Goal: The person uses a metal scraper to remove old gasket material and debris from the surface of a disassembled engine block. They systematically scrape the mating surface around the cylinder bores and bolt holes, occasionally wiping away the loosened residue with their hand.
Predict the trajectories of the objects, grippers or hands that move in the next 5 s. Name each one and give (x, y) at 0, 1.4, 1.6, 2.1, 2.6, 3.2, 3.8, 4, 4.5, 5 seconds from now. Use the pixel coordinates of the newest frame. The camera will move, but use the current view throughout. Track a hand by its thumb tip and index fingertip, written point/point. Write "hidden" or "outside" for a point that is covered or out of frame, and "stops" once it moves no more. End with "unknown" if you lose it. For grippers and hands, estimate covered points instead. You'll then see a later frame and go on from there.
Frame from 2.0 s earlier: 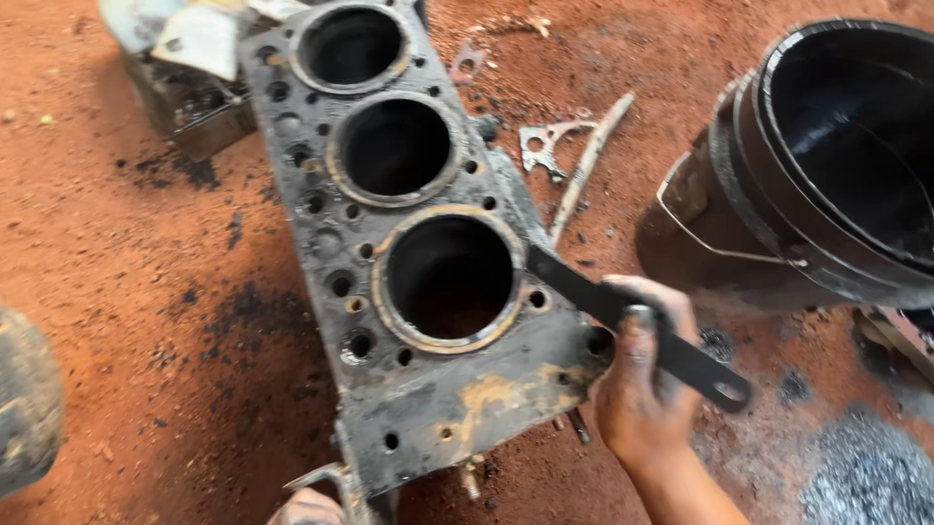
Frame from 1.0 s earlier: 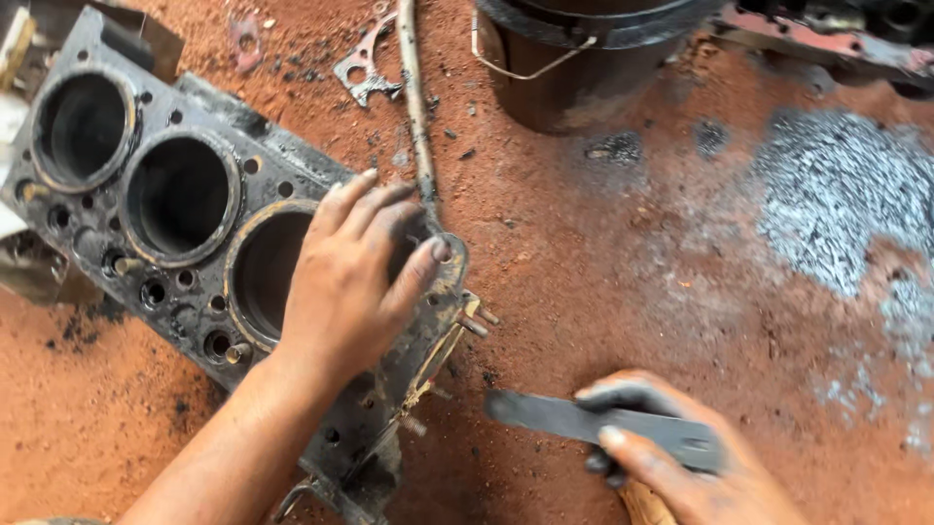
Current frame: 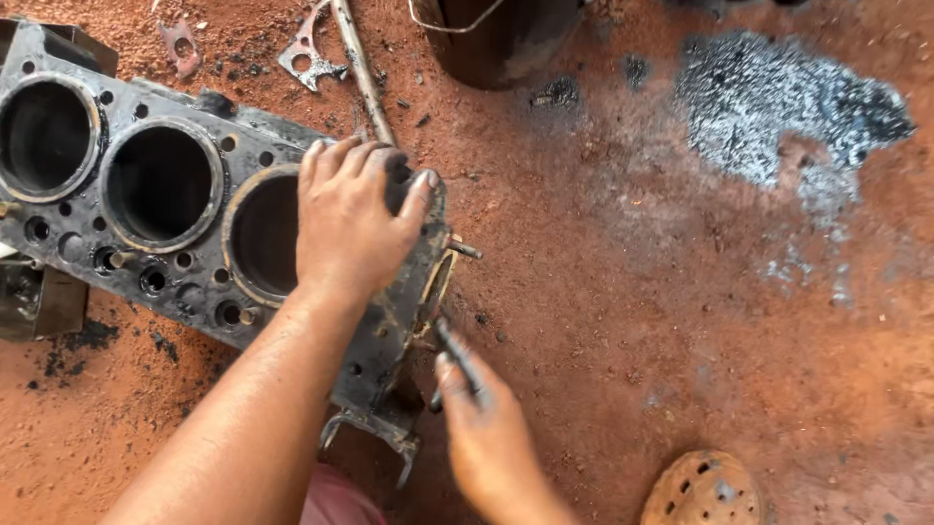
flat dark metal scraper: (461, 365) (444, 374) (451, 362) (443, 353) (427, 361) (473, 345) (473, 348) (476, 365) (477, 350) (476, 303)
left hand: (427, 178)/(392, 152) (439, 167)/(421, 147) (440, 172)/(418, 151) (419, 180)/(402, 143) (390, 323)/(335, 268) (393, 318)/(342, 264) (396, 314)/(349, 262) (400, 314)/(357, 260) (398, 314)/(353, 260) (395, 318)/(348, 265)
right hand: (436, 373)/(446, 341) (442, 363)/(427, 347) (444, 353)/(424, 338) (433, 343)/(421, 328) (414, 350)/(402, 335) (456, 353)/(446, 336) (456, 348)/(440, 333) (463, 362)/(451, 343) (466, 343)/(451, 330) (462, 296)/(447, 291)

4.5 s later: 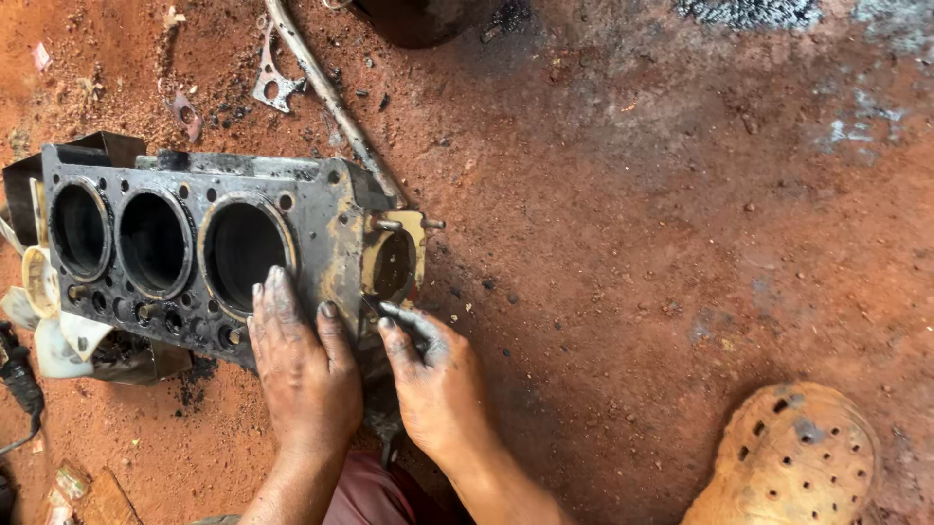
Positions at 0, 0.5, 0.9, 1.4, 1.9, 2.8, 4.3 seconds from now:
flat dark metal scraper: (410, 330) (409, 282) (405, 345) (400, 309) (400, 323) (399, 337) (445, 402)
right hand: (385, 326)/(384, 315) (379, 279)/(382, 276) (381, 337)/(383, 323) (380, 308)/(389, 289) (375, 304)/(384, 283) (372, 325)/(379, 311) (412, 348)/(411, 359)

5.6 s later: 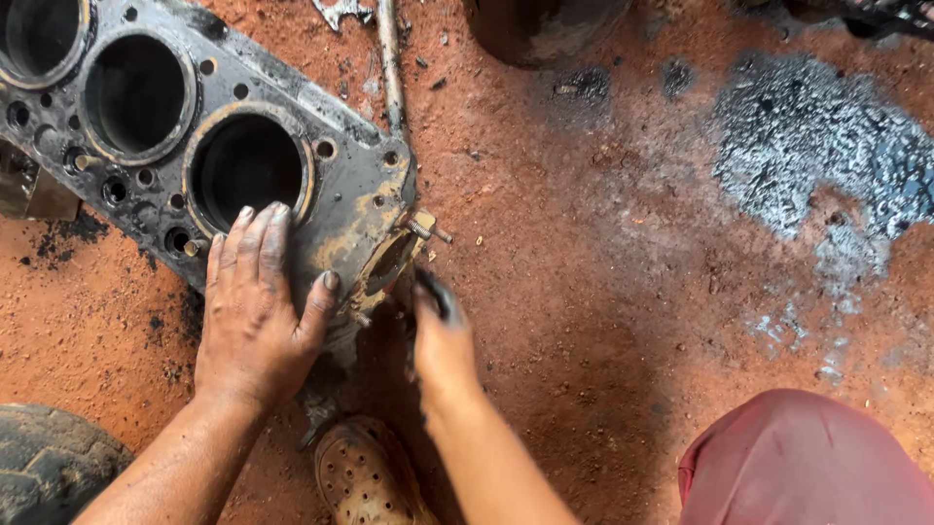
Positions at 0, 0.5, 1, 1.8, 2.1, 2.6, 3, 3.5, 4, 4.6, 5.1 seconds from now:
flat dark metal scraper: (428, 299) (424, 312) (415, 312) (414, 318) (424, 316) (435, 356) (375, 321) (408, 357) (373, 356) (381, 385) (368, 395)
right hand: (424, 289)/(418, 270) (410, 295)/(406, 280) (397, 300)/(395, 282) (392, 313)/(398, 284) (404, 311)/(400, 293) (417, 351)/(417, 326) (361, 329)/(364, 298) (387, 360)/(397, 322) (346, 345)/(345, 313) (364, 317)/(356, 325) (355, 356)/(350, 339)

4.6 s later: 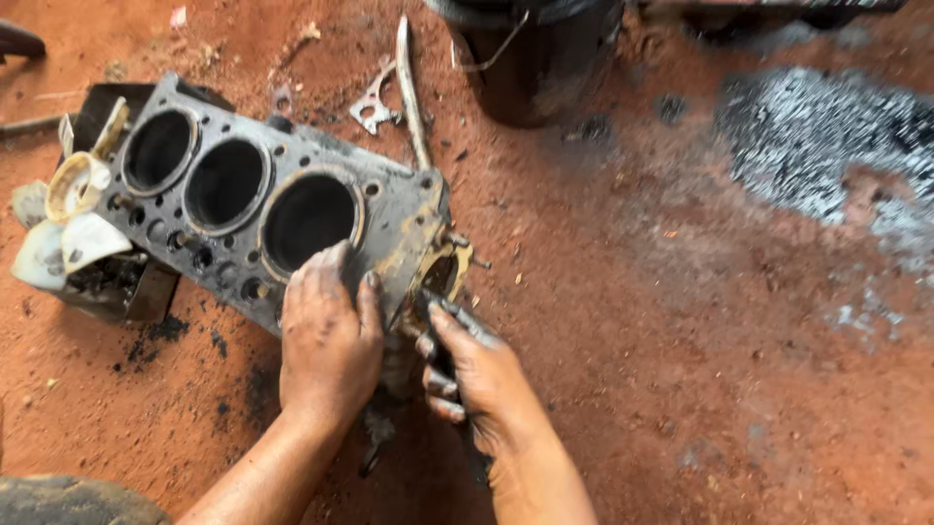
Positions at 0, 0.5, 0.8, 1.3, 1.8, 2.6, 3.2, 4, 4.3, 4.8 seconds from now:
flat dark metal scraper: (458, 388) (444, 386) (467, 384) (469, 380) (458, 356) (456, 366) (458, 365) (454, 364) (455, 362) (478, 320)
left hand: (368, 282)/(337, 247) (371, 272)/(340, 238) (370, 271)/(342, 237) (377, 271)/(348, 236) (383, 267)/(355, 234) (377, 279)/(352, 242) (381, 276)/(354, 241) (378, 277)/(350, 247) (377, 274)/(350, 238) (392, 252)/(362, 218)
right hand: (432, 314)/(426, 329) (426, 338)/(421, 332) (462, 336)/(455, 329) (454, 366)/(449, 365) (443, 357)/(446, 341) (446, 371)/(449, 344) (450, 362)/(449, 342) (441, 364)/(447, 333) (442, 355)/(445, 336) (461, 310)/(461, 291)

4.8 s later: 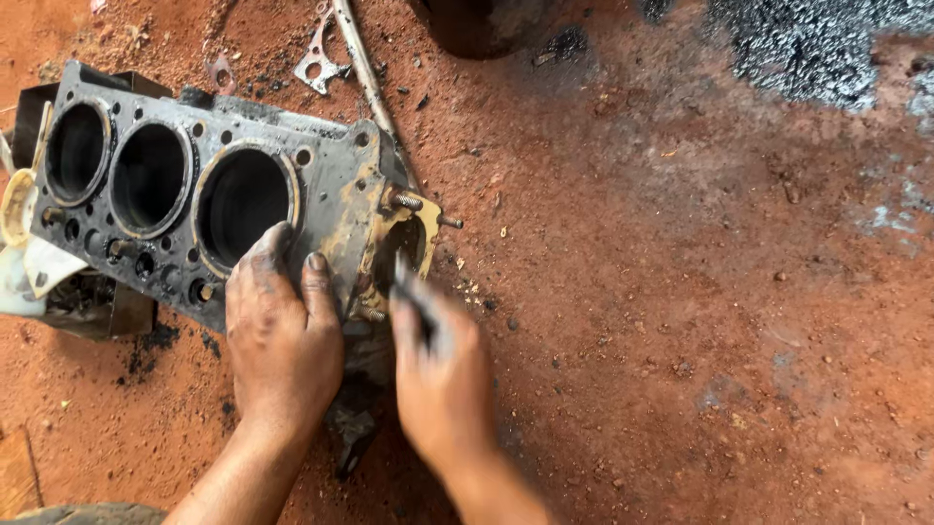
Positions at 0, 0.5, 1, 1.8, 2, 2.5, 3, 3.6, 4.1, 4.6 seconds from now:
flat dark metal scraper: (420, 316) (403, 354) (417, 330) (398, 355) (393, 341) (392, 345) (403, 368) (412, 364) (398, 360) (397, 336)
left hand: (310, 261)/(275, 231) (303, 272)/(271, 242) (306, 300)/(273, 266) (300, 280)/(266, 251) (305, 270)/(270, 241) (309, 283)/(275, 253) (301, 296)/(268, 266) (306, 288)/(275, 252) stops
right hand: (396, 310)/(398, 288) (389, 349)/(395, 317) (401, 344)/(406, 321) (379, 356)/(385, 325) (375, 337)/(383, 315) (375, 357)/(380, 318) (385, 369)/(389, 343) (397, 353)/(394, 325) (382, 349)/(382, 312) (386, 337)/(391, 307)

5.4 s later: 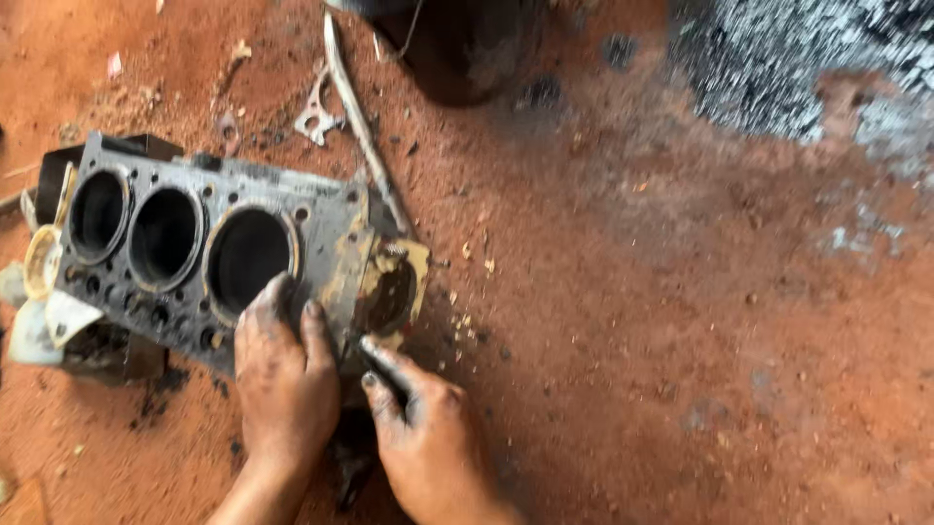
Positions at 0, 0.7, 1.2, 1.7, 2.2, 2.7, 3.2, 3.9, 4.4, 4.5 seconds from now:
flat dark metal scraper: (388, 381) (401, 349) (395, 360) (407, 355) (418, 344) (396, 384) (388, 367) (392, 342) (394, 344) (396, 358)
right hand: (374, 365)/(372, 326) (383, 344)/(391, 318) (387, 351)/(385, 321) (390, 344)/(388, 325) (398, 325)/(398, 314) (378, 351)/(383, 323) (374, 354)/(378, 314) stops

